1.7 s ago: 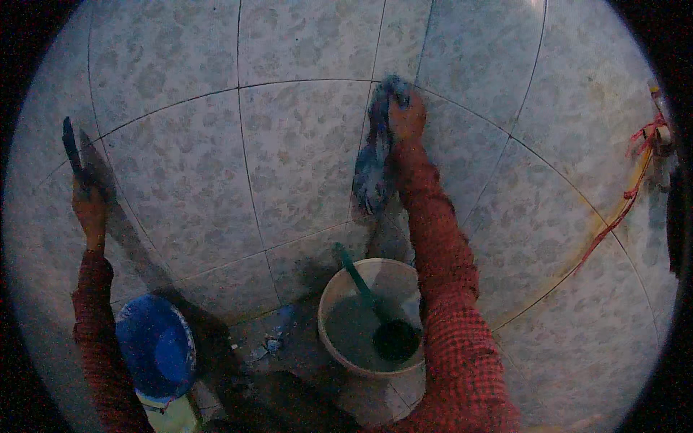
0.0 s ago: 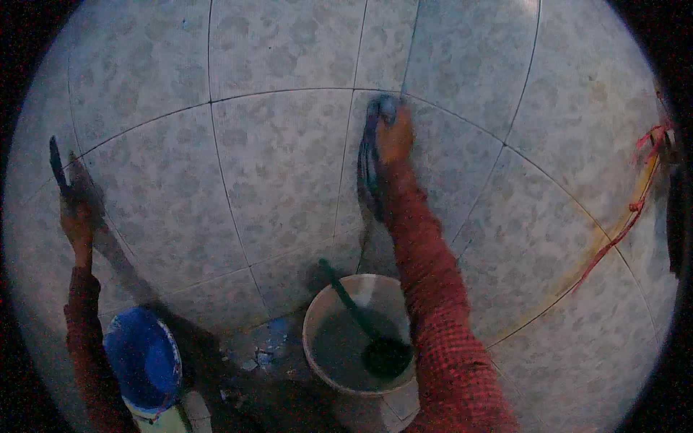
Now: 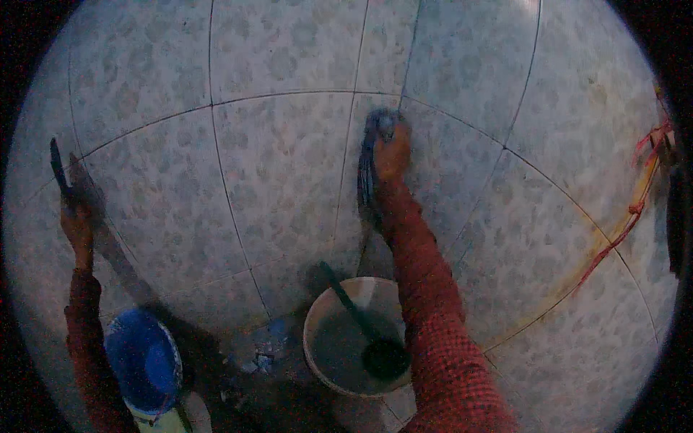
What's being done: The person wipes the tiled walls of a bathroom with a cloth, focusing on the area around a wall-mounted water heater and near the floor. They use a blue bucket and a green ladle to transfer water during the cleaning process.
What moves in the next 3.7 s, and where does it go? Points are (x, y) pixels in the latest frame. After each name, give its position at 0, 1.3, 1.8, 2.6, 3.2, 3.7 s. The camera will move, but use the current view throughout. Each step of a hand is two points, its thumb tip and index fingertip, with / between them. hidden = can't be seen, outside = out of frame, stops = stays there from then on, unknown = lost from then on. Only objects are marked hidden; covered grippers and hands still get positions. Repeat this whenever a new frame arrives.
blue-grey cloth: (374, 155) (363, 199) (359, 187) (367, 219) (358, 218) (374, 184)
blue paintbrush: (61, 174) (64, 152) (79, 145) (96, 141) (90, 144) (83, 148)
left hand: (82, 198)/(76, 189) (79, 180)/(73, 169) (92, 171)/(85, 161) (103, 169)/(98, 160) (100, 169)/(90, 158) (89, 172)/(82, 163)
right hand: (377, 136)/(395, 120) (371, 178)/(380, 162) (372, 155)/(390, 146) (375, 187)/(394, 178) (375, 176)/(395, 173) (376, 166)/(398, 151)

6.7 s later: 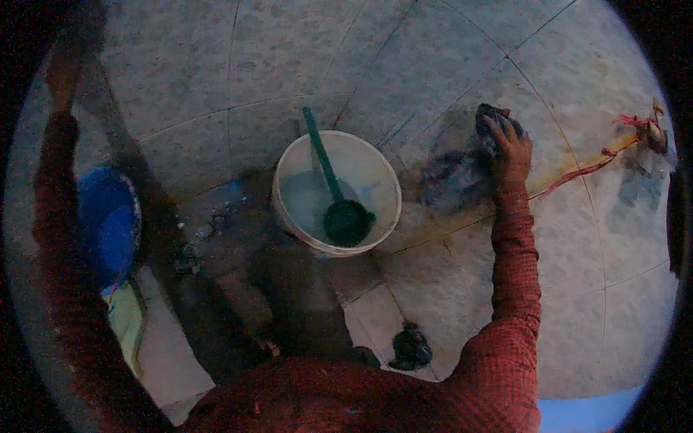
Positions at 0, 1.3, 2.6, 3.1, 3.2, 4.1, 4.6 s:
blue-grey cloth: (468, 162) (466, 168) (465, 176) (468, 173) (468, 173) (441, 179) (438, 183)
blue paintbrush: hidden (238, 189) (279, 119) (239, 130) (202, 143) (178, 159) (168, 135)
white bucket with blue handle: (337, 194) (337, 194) (341, 202) (307, 210) (291, 222) (270, 223) (265, 222)
green ladle: (336, 195) (336, 195) (337, 201) (300, 211) (289, 219) (269, 219) (266, 219)
left hand: (86, 42)/(74, 38) (261, 202)/(258, 201) (300, 155)/(306, 162) (270, 177)/(270, 185) (237, 189)/(243, 191) (207, 208)/(209, 200) (180, 172)/(176, 164)
right hand: (494, 144)/(491, 116) (474, 155)/(485, 125) (481, 152)/(490, 124) (481, 143)/(489, 117) (481, 142)/(489, 117) (444, 161)/(453, 132) (442, 159)/(452, 134)

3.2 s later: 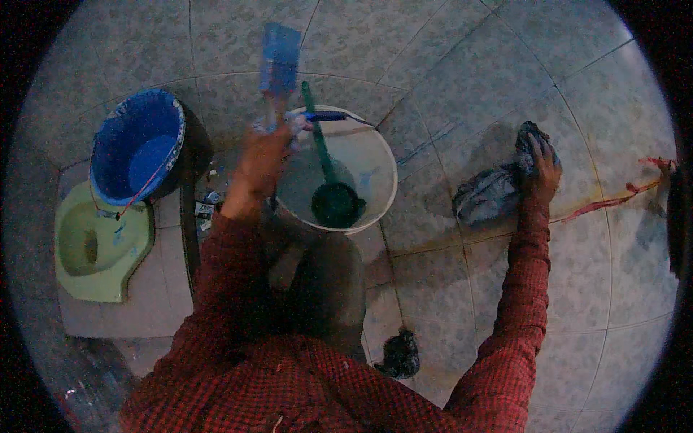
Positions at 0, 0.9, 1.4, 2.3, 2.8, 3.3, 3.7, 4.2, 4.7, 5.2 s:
blue-grey cloth: (504, 181) (477, 184) (473, 187) (459, 190) (454, 195) (431, 172) (411, 185) (402, 195) (389, 190) (387, 195)
blue paintbrush: (278, 71) (249, 80) (237, 70) (238, 111) (223, 140) (209, 151) (220, 147) (222, 148) (207, 152) (211, 151)
white bucket with blue handle: (335, 170) (315, 164) (305, 172) (298, 183) (305, 183) stops
green ladle: (329, 175) (314, 165) (305, 173) (294, 189) stops
left hand: (297, 120)/(300, 127) (263, 128)/(264, 127) (238, 105)/(235, 98) (232, 140)/(228, 130) (228, 167)/(218, 155) (211, 179)/(201, 171) (223, 171)/(217, 159) (223, 175)/(211, 164) (213, 181)/(202, 170) (218, 173)/(211, 160)
right hand: (521, 155)/(533, 132) (483, 169)/(497, 143) (482, 166)/(496, 145) (476, 171)/(481, 144) (469, 175)/(469, 149) (442, 152)/(442, 132) (425, 168)/(420, 160) (410, 192)/(408, 178) (401, 186)/(397, 174) (399, 197)/(393, 185)

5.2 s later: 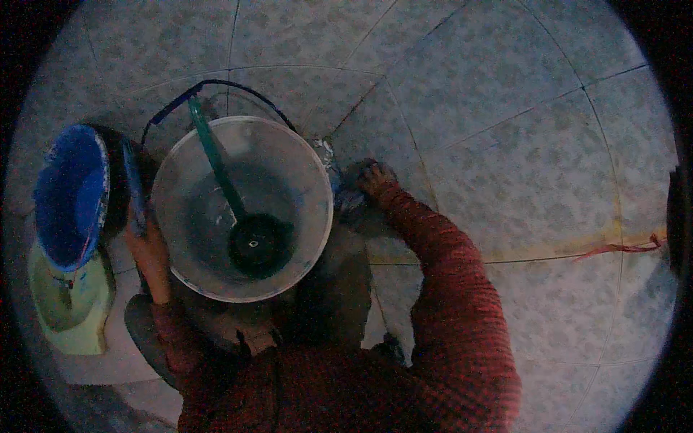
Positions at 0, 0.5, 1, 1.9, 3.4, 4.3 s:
blue-grey cloth: (355, 188) (361, 163) (356, 167) (356, 187) hidden (352, 183)
blue paintbrush: (134, 188) (124, 193) (124, 195) (107, 201) (76, 217) (66, 224)
left hand: (146, 213)/(137, 198) (143, 219)/(134, 206) (144, 221)/(135, 211) (128, 228)/(112, 230) (110, 246)/(96, 248) (97, 260)/(89, 256)
right hand: (370, 189)/(362, 176) (362, 171)/(357, 157) (353, 171)/(350, 157) (351, 195)/(349, 182) unknown

